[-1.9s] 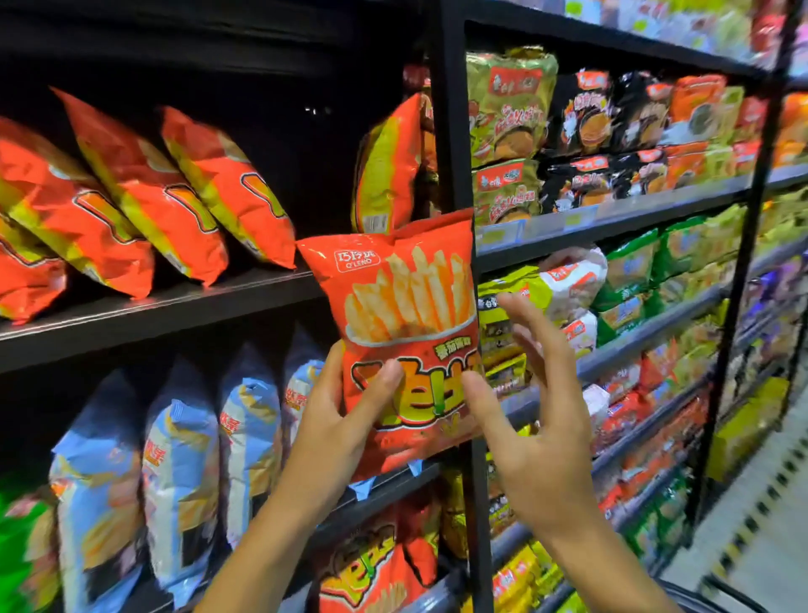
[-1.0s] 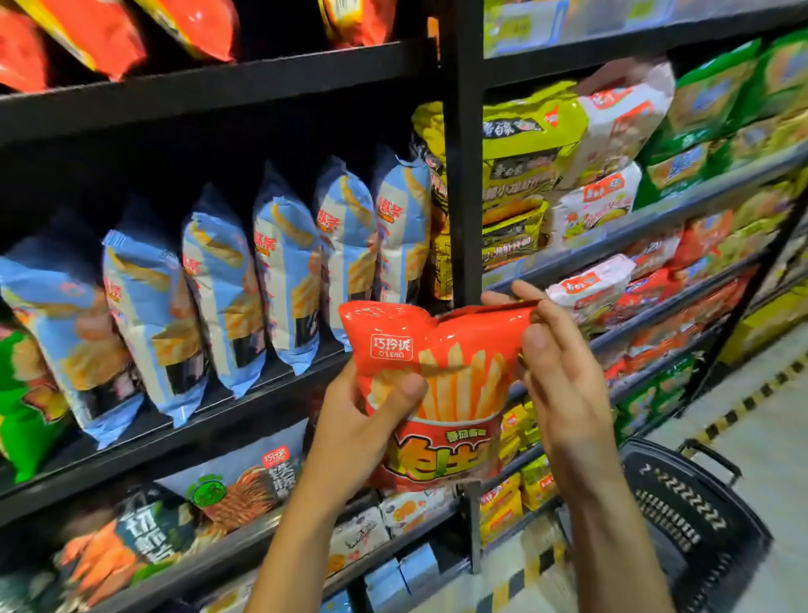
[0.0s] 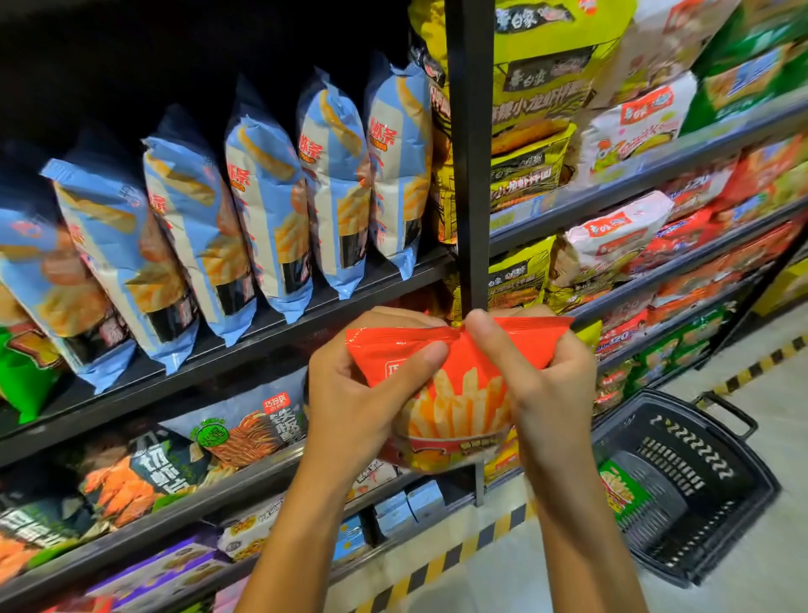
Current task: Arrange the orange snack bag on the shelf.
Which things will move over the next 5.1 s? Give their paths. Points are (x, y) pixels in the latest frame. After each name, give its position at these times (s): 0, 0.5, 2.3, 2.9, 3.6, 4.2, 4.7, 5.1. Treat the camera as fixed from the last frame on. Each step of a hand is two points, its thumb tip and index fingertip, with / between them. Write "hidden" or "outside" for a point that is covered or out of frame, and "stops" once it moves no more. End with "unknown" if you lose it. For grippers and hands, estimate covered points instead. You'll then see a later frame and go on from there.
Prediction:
orange fries snack bag: (454, 389) (438, 413) (457, 371) (398, 317) (473, 327) (473, 364) (486, 386) (456, 391)
left hand: (436, 348)/(430, 332) (405, 346)/(412, 333) (414, 377)/(424, 316) (347, 337)/(373, 315) (434, 386)/(381, 290) (396, 345)/(433, 317) (462, 443)/(455, 342) (394, 372)/(426, 338)
right hand: (459, 321)/(483, 326) (468, 330)/(474, 338) (519, 342)/(488, 337) (514, 327)/(440, 298) (523, 337)/(497, 321) (498, 432)/(508, 341) (533, 355)/(523, 342) (501, 359)/(493, 357)

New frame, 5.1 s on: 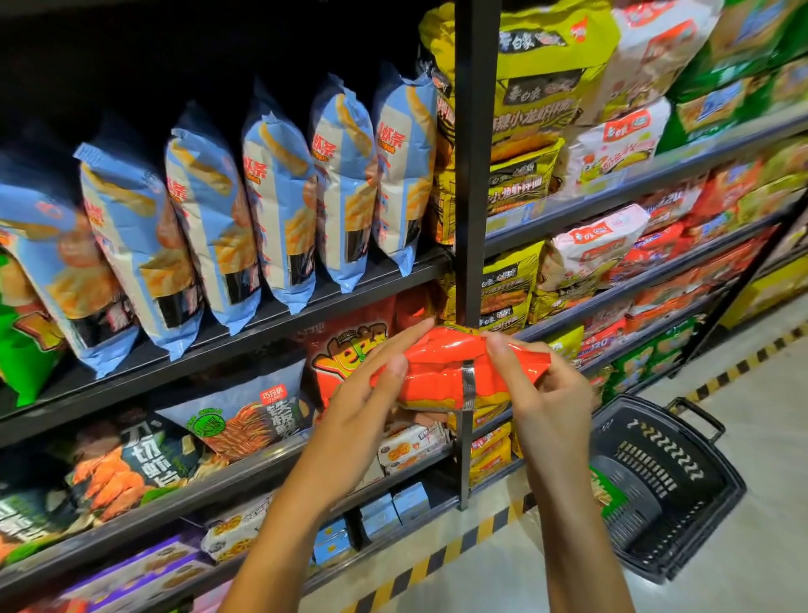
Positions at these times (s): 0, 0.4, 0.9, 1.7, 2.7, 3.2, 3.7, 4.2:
orange fries snack bag: (461, 369) (442, 372) (455, 367) (385, 177) outside outside outside outside
left hand: (406, 349)/(434, 320) (372, 345)/(413, 324) (373, 351)/(422, 334) (353, 227)/(338, 149) outside outside outside outside
right hand: (501, 341)/(493, 341) (514, 339)/(477, 345) (561, 344)/(492, 346) (436, 238)/(439, 167) outside outside outside outside

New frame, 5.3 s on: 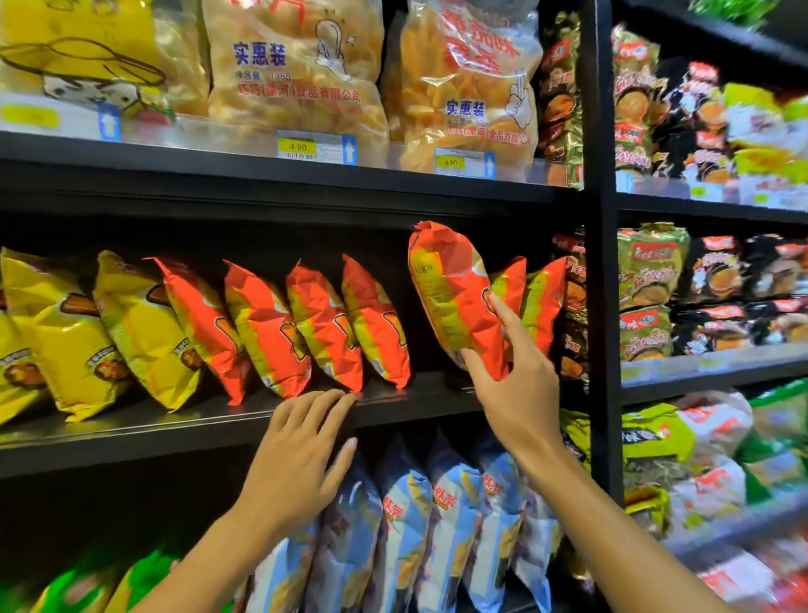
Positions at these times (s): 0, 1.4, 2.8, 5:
orange fries snack bag: (457, 300) outside outside outside
left hand: (352, 441)/(350, 396) outside outside unknown
right hand: (467, 349)/(497, 293) outside outside outside

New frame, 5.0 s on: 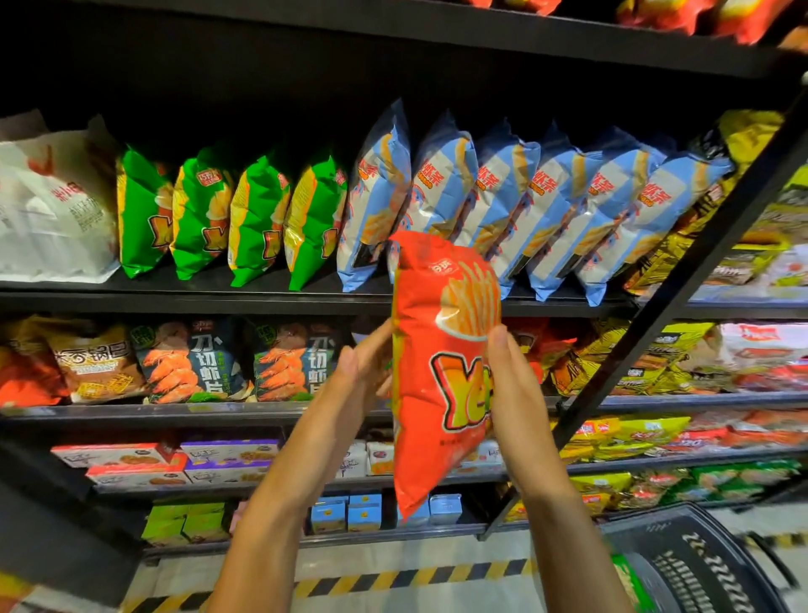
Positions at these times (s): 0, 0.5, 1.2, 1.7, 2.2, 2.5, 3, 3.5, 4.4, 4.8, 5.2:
orange fries snack bag: (442, 364) (437, 367) (397, 327) (342, 333) (402, 347) (417, 347) (444, 345) (437, 343) (595, 73) outside outside
right hand: (490, 333)/(461, 325) (459, 340)/(443, 358) (443, 330)/(443, 310) (454, 349)/(380, 342) (450, 353)/(453, 313) (445, 410)/(446, 327) (484, 345)/(473, 304) (475, 343)/(469, 309) (652, 159)/(685, 82) outside outside

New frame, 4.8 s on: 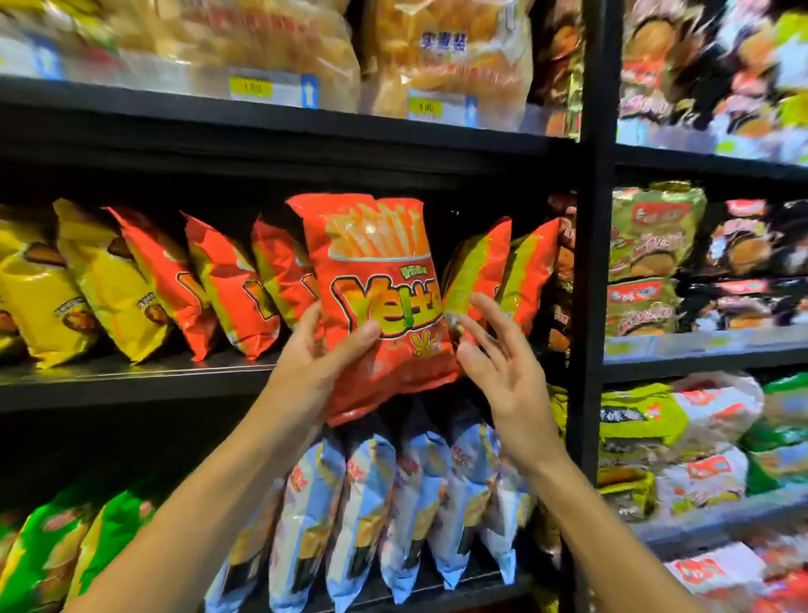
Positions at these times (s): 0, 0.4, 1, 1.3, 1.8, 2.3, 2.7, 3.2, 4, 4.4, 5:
orange fries snack bag: (379, 301) (427, 235) (433, 262) (441, 271) (429, 268) (429, 268) (429, 268) (429, 268) (429, 268) hidden hidden
orange fries snack bag: (292, 400) (292, 400) (292, 400) (292, 400) (292, 400) (327, 267) (296, 219) (322, 405) outside outside outside
left hand: (375, 331)/(366, 302) (437, 287)/(399, 243) (435, 303)/(403, 255) (441, 320)/(415, 259) (347, 332)/(356, 284) (255, 395)/(264, 359) (252, 396)/(261, 358) (373, 501)/(318, 410) outside outside outside
right hand: (458, 348)/(477, 297) (473, 295)/(510, 238) (455, 308)/(480, 257) (455, 310)/(480, 260) (441, 307)/(444, 276) (343, 313)/(366, 259) (362, 292)/(393, 224) (338, 544)/(417, 429) outside outside outside

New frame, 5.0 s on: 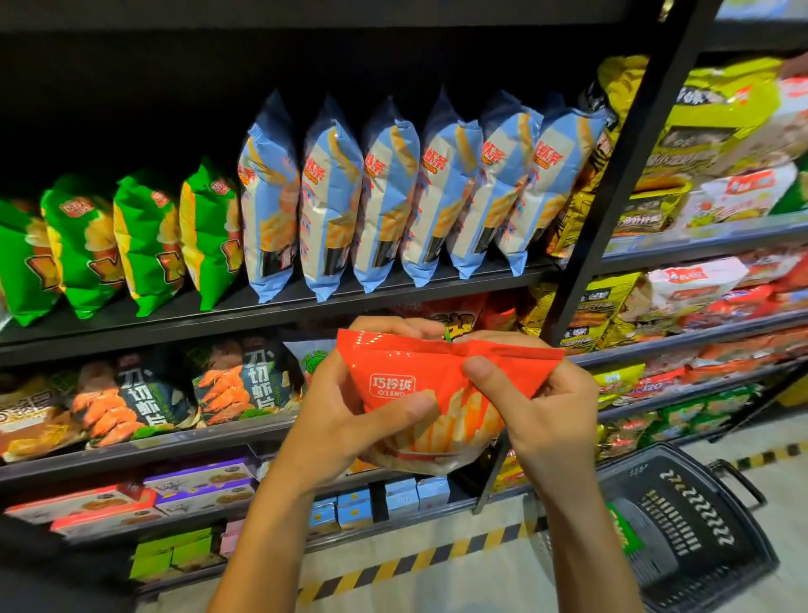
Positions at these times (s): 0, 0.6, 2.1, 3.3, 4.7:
orange fries snack bag: (442, 398) (407, 407) (401, 366) (404, 304) (548, 389)
left hand: (435, 379)/(418, 328) (388, 367)/(389, 334) (355, 327)/(338, 283) (374, 339)/(378, 321) (510, 385)/(502, 357)
right hand: (473, 365)/(473, 348) (429, 369)/(433, 350) (444, 381)/(449, 316) (554, 318)/(464, 304) (579, 422)/(567, 364)

